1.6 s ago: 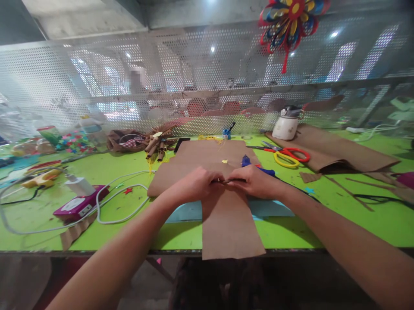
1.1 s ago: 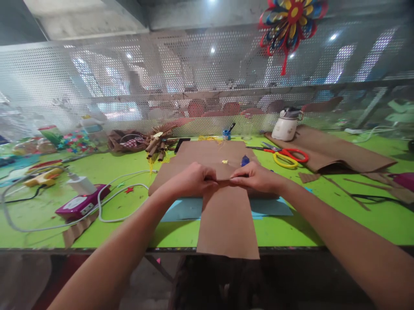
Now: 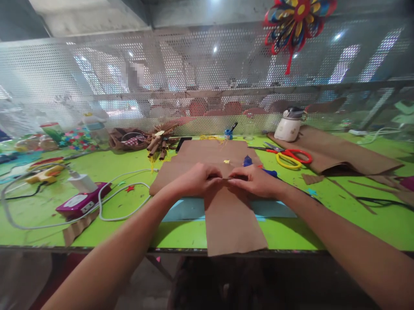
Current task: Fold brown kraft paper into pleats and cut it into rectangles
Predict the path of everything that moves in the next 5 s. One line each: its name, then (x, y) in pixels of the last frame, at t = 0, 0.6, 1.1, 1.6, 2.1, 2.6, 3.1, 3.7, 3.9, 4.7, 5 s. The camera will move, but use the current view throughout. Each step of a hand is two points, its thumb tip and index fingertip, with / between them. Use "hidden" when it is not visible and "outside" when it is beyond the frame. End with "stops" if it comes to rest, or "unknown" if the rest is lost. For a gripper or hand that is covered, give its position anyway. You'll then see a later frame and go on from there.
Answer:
brown kraft paper strip: (232, 216) (228, 216) (228, 214) (244, 232) (222, 210) (224, 212) (228, 212) (227, 212) (228, 213) (229, 209) (234, 211)
left hand: (223, 182)/(222, 186) (217, 181)/(212, 186) (214, 182)/(213, 185) (228, 195)/(228, 196) (219, 167)/(221, 174) (215, 185)/(215, 186) (216, 187)/(216, 187) (205, 187)/(213, 188) (205, 189)/(213, 190) (221, 177)/(219, 185) (226, 179)/(221, 189)
right hand: (229, 183)/(228, 185) (234, 180)/(240, 187) (238, 178)/(244, 187) (241, 196)/(230, 192) (229, 181)/(227, 184) (226, 185)/(224, 186) (228, 187)/(227, 187) (237, 186)/(234, 189) (237, 188)/(235, 191) (238, 175)/(232, 178) (237, 174)/(230, 179)

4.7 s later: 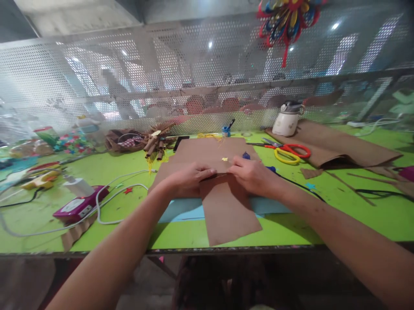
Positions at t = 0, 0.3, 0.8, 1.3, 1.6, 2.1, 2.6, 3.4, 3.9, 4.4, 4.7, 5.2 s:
brown kraft paper strip: (228, 208) (233, 210) (231, 210) (236, 209) (238, 208) (240, 209) (237, 210) (236, 202) (246, 222) (219, 202) (227, 213) (229, 200)
left hand: (219, 176)/(217, 183) (224, 177)/(219, 188) (223, 178)/(220, 187) (225, 178)/(224, 183) (226, 182)/(223, 186) (226, 182)/(226, 185) (224, 181)/(218, 189) (219, 173)/(211, 183) (226, 178)/(216, 187) (216, 163)/(219, 164) (224, 179)/(224, 182) (218, 184)/(220, 183)
right hand: (237, 173)/(230, 176) (235, 172)/(228, 177) (236, 174)/(225, 172) (232, 170)/(235, 178) (233, 170)/(237, 178) (232, 172)/(232, 178) (231, 176)/(232, 179) (238, 166)/(241, 176) (245, 184)/(225, 164) (233, 174)/(229, 175) (226, 182)/(223, 185) (228, 183)/(225, 184)

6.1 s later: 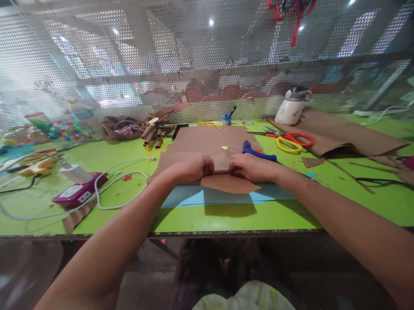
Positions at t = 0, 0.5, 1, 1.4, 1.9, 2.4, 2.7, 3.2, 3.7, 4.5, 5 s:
brown kraft paper strip: (228, 183) (227, 193) (226, 195) (227, 197) (229, 190) (229, 189) (230, 189) (230, 192) (225, 194) (228, 194) (227, 190)
left hand: (201, 175)/(211, 176) (205, 176)/(210, 176) (219, 162)/(212, 174) (221, 168)/(219, 176) (222, 164)/(225, 165) (220, 166)/(218, 169) (219, 166)/(220, 170) (217, 168)/(220, 171) (220, 168)/(222, 171) (214, 169)/(212, 177) (214, 165)/(208, 171)
right hand: (235, 172)/(232, 175) (235, 175)/(235, 177) (233, 164)/(229, 169) (231, 165)/(223, 166) (230, 162)/(229, 164) (230, 161)/(229, 164) (233, 161)/(232, 167) (230, 165)/(229, 170) (228, 168)/(229, 172) (231, 167)/(230, 172) (236, 163)/(236, 168)

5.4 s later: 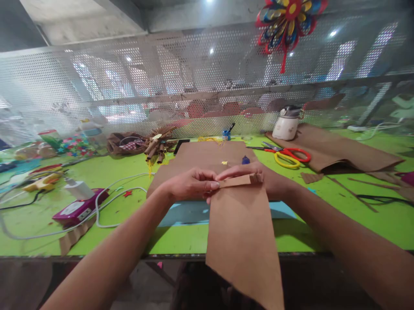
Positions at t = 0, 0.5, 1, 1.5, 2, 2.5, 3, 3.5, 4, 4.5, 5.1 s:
brown kraft paper strip: (242, 229) (230, 213) (230, 213) (231, 212) (229, 199) (228, 200) (230, 211) (223, 209) (224, 209) (229, 208) (231, 207)
left hand: (218, 187)/(217, 190) (214, 166)/(217, 168) (221, 187)/(221, 189) (218, 189)/(221, 190) (210, 190)/(215, 193) (207, 192)/(213, 193) (212, 192)/(212, 196) (218, 180)/(208, 191) (220, 184)/(212, 191) (221, 185)/(220, 191) (220, 185)/(219, 190)
right hand: (239, 196)/(220, 181) (233, 183)/(225, 185) (225, 187)/(222, 190) (229, 189)/(226, 191) (237, 189)/(234, 193) (239, 191)/(238, 192) (236, 193)/(238, 195) (233, 181)/(232, 185) (232, 179)/(226, 182) (233, 179)/(224, 173) (230, 180)/(231, 181)

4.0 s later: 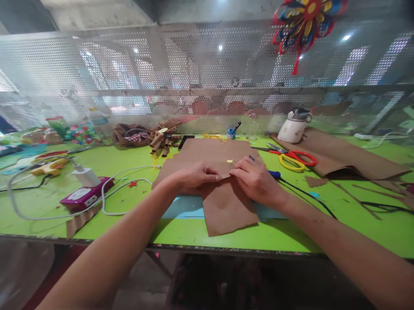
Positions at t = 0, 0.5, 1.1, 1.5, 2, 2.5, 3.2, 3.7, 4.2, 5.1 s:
brown kraft paper strip: (228, 205) (233, 204) (236, 203) (236, 196) (232, 196) (234, 203) (238, 197) (253, 228) (237, 187) (233, 197)
left hand: (226, 180)/(218, 187) (227, 181)/(226, 187) (227, 181)/(224, 186) (224, 175)/(220, 182) (226, 174)/(225, 177) (231, 177)/(229, 179) (224, 171)/(217, 180) (236, 186)/(228, 192) (222, 161)/(225, 168) (223, 182)/(223, 184)
right hand: (237, 176)/(231, 178) (240, 176)/(230, 170) (236, 176)/(237, 178) (242, 169)/(242, 172) (239, 168)/(238, 171) (234, 174)/(231, 178) (240, 168)/(240, 175) (262, 196)/(240, 183) (245, 172)/(239, 173) (233, 184)/(230, 184)

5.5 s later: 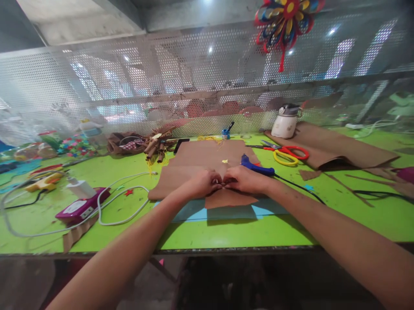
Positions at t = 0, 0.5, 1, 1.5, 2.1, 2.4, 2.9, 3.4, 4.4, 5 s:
brown kraft paper strip: (229, 197) (228, 192) (229, 194) (229, 200) (228, 207) (225, 201) (226, 201) (231, 203) (232, 201) (229, 198)
left hand: (220, 186)/(221, 185) (218, 187)/(218, 188) (213, 186)/(216, 189) (214, 187)/(212, 192) (217, 176)/(205, 186) (220, 175)/(209, 186) (221, 180)/(218, 188) (222, 181)/(224, 185) (214, 182)/(216, 187) (214, 180)/(214, 184)
right hand: (227, 185)/(224, 187) (229, 186)/(228, 189) (234, 186)/(237, 188) (241, 188)/(239, 189) (238, 179)/(236, 184) (237, 174)/(233, 181) (233, 177)/(226, 174) (230, 176)/(230, 180) (232, 179)/(229, 183) (234, 176)/(239, 183)

